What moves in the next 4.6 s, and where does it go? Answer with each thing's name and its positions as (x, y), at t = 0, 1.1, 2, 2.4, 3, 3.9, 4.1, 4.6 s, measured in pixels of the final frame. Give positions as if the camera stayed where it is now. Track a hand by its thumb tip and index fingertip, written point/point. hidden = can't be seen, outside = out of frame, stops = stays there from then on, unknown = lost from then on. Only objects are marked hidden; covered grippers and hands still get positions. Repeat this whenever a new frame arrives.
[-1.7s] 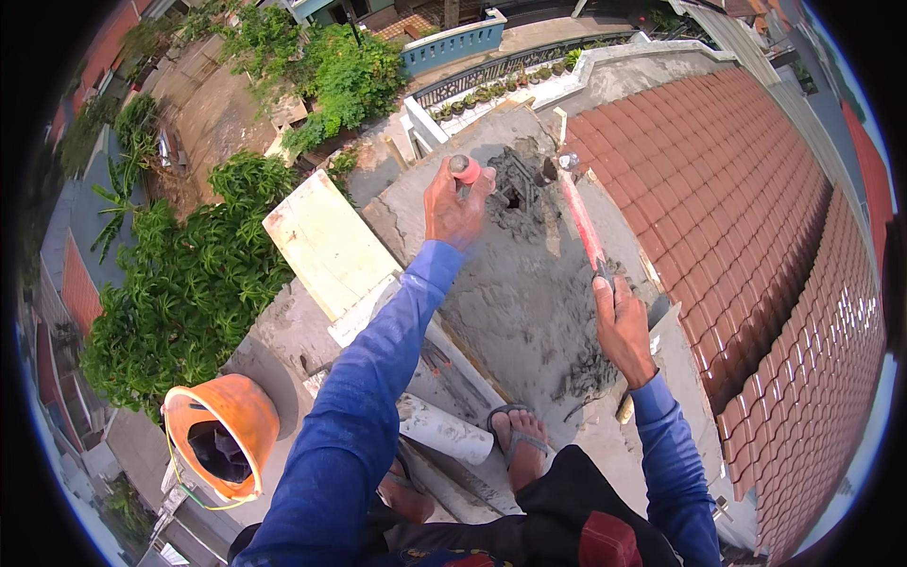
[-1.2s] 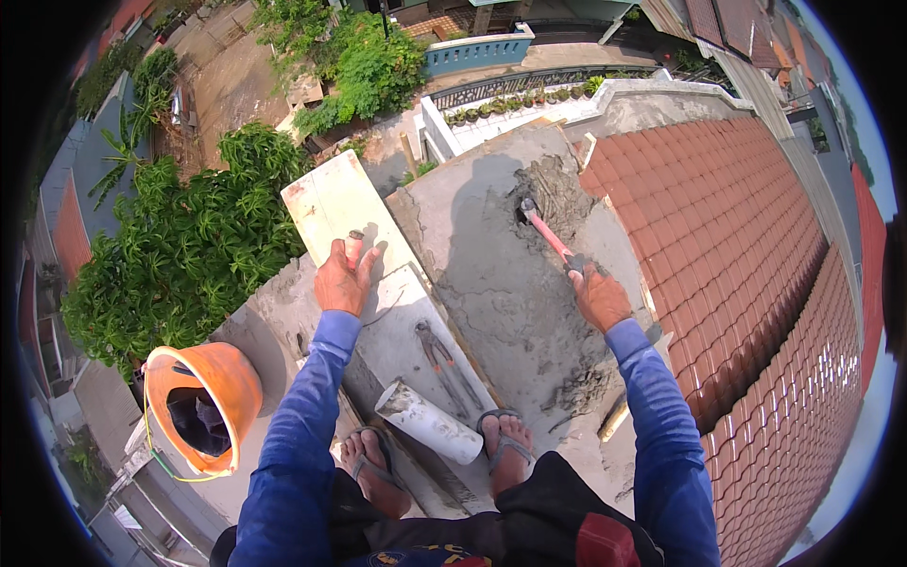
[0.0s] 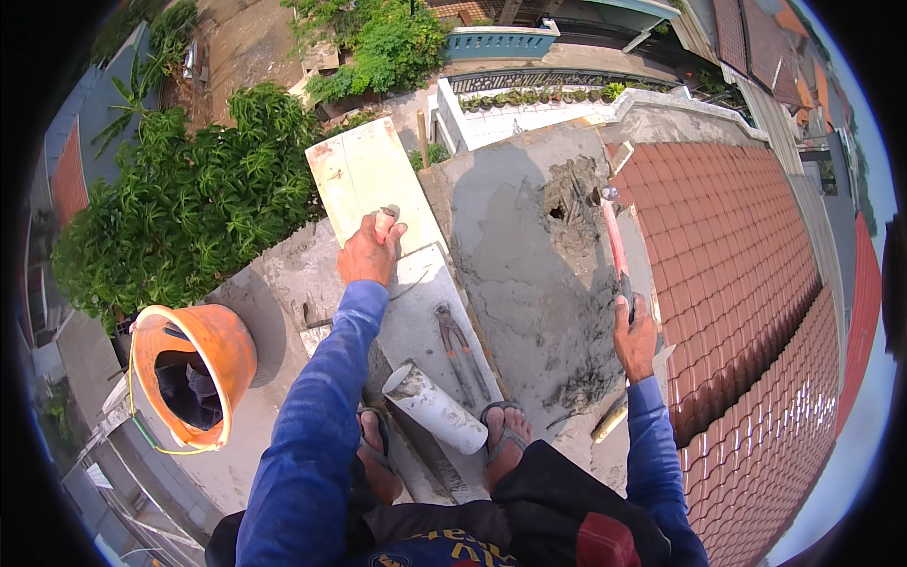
red-handled hammer: (616, 251) (610, 363) stops
chisel with orange-red grip: (384, 225) (380, 227) (578, 309) (576, 218) (586, 212) (573, 222) (584, 225) (577, 221)
left hand: (403, 228)/(378, 225) (402, 228)/(376, 222) (463, 253)/(430, 193) (422, 224)/(383, 193) (419, 226)/(382, 196) (414, 225)/(381, 197) (408, 226)/(377, 198) unknown
right hand: (619, 302)/(631, 299) (595, 397)/(612, 392) (585, 323)/(601, 329) (580, 224)/(593, 224) (593, 216)/(605, 220) (574, 236)/(584, 237) (586, 231)/(602, 233) (574, 225)/(592, 232)

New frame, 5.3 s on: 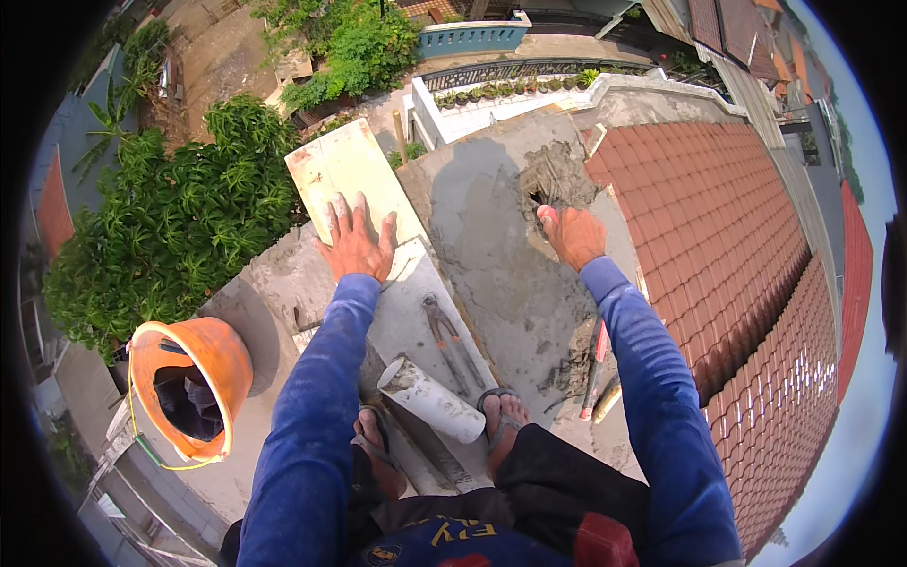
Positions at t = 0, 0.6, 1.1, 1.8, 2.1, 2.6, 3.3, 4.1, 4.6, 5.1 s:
chisel with orange-red grip: (546, 213) (586, 248) (613, 359) stops
pointed trowel with wooden handle: (614, 388) (614, 388) (614, 388) (614, 388) (614, 388) (629, 361) (615, 208) (547, 209) (565, 194) (547, 199)
right hand: (545, 216)/(565, 223) (592, 266)/(598, 265) (607, 362)/(616, 361) (599, 366)/(609, 362) (606, 367)/(612, 366) (614, 381)/(622, 383) (618, 237)/(618, 232) (563, 245)/(564, 233) (590, 216)/(590, 211) (573, 231)/(570, 223)

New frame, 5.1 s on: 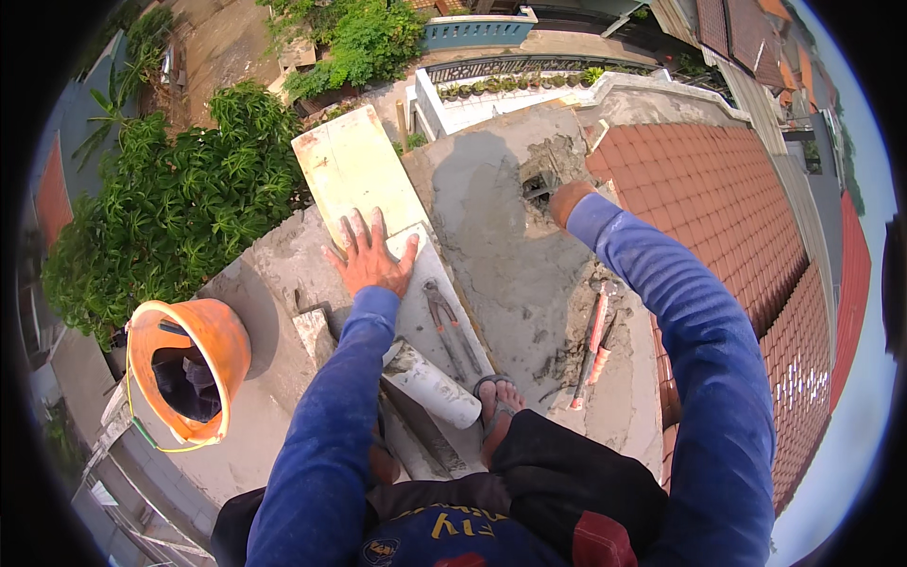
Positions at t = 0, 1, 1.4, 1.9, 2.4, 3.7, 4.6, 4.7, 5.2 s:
pointed trowel with wooden handle: (544, 190) (600, 237) (551, 181) (576, 238) (640, 353) (626, 360) stops
short white PVC pipe: (429, 386) (429, 386) (429, 386) (429, 386) (429, 386) (581, 188) (549, 179) stops
right hand: (569, 222)/(566, 214) (600, 260)/(615, 255) (569, 212)/(574, 206) (582, 280)/(585, 270) (620, 365)/(627, 365) (600, 224)/(612, 181) (569, 193)/(563, 164) (565, 192)/(561, 163) (555, 182)/(569, 131)

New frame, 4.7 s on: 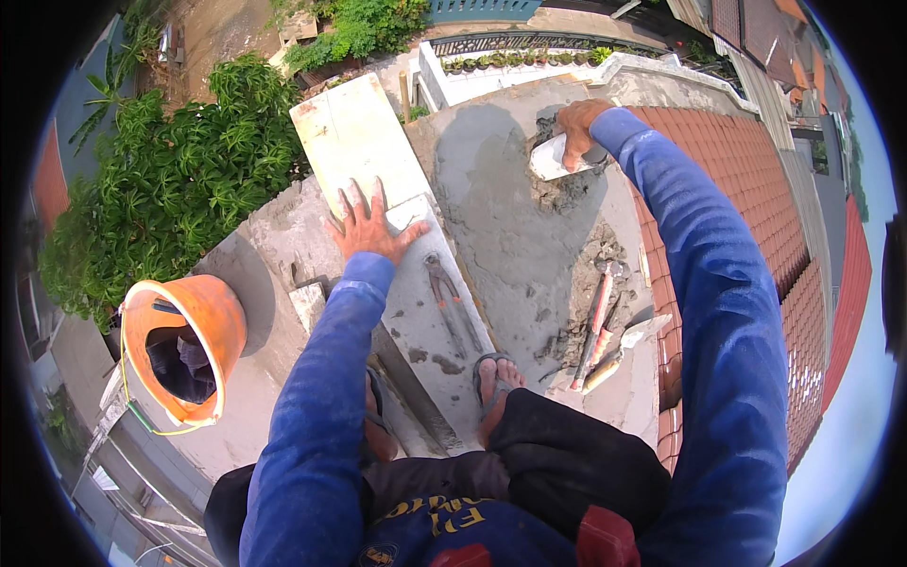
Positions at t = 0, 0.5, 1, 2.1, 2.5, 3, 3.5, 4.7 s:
short white PVC pipe: (558, 156) (564, 152) (610, 125) (561, 145) (558, 151) (570, 149) (640, 216) (436, 304)
right hand: (576, 169)/(573, 140) (566, 158)/(583, 107) (617, 136)/(641, 94) (562, 107)/(588, 94) (559, 145)/(574, 117) (580, 142)/(593, 111) (670, 234)/(664, 234) (590, 334)/(606, 330)

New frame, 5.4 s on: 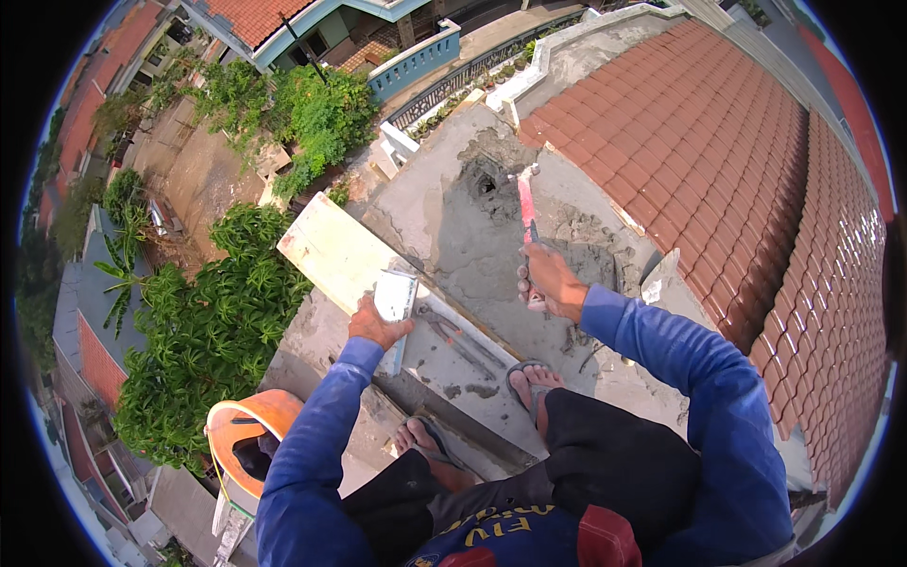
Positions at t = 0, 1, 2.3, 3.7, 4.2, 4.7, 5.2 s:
red-handled hammer: (529, 223) (497, 204) (473, 199) (492, 211) (468, 212) (474, 204) (479, 206)
right hand: (527, 246)/(520, 257) (473, 210)/(456, 225) (463, 203)/(453, 217) (472, 216)/(467, 228) (459, 217)/(456, 231) (463, 208)/(459, 221) (471, 213)/(466, 223)

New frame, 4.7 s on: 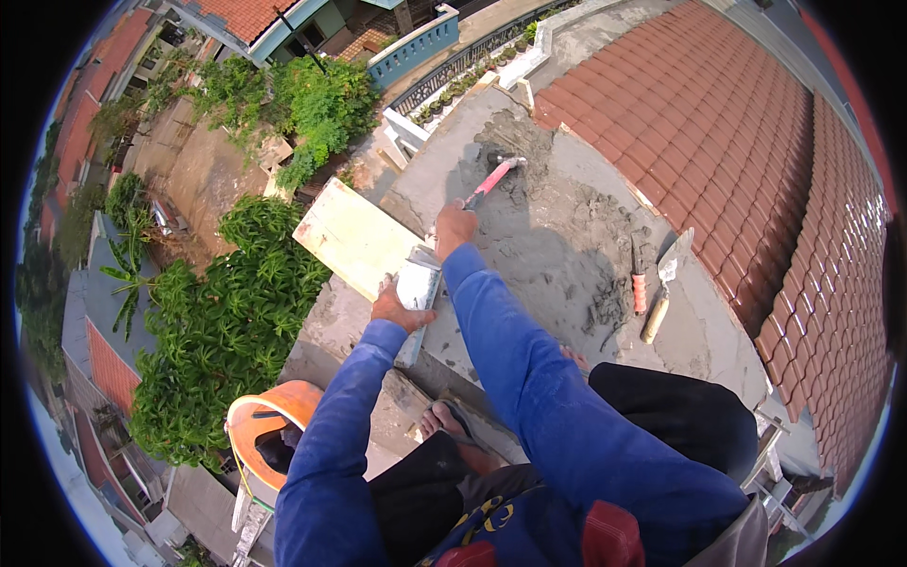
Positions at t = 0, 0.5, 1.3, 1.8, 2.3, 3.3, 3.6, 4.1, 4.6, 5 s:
red-handled hammer: (479, 191) (484, 194) (528, 201) (524, 149) (603, 226) (612, 271) (615, 272) stops
short white PVC pipe: (417, 285) (418, 283) (412, 290) (411, 289) (414, 290) (466, 133) (482, 151) (494, 153) (494, 151) (498, 157)
left hand: (434, 319)/(401, 280) (437, 315)/(402, 273) (429, 322)/(394, 283) (431, 318)/(400, 277) (429, 321)/(397, 281) (489, 137)/(445, 117) (500, 156)/(457, 127) (495, 160)/(482, 112) (492, 163)/(500, 117) (514, 162)/(497, 121)
right hand: (468, 197)/(464, 210) (475, 201)/(471, 211) (484, 209)/(489, 216) (513, 178)/(519, 189) (616, 264)/(633, 257) (616, 313)/(629, 291) (621, 314)/(632, 298) stops

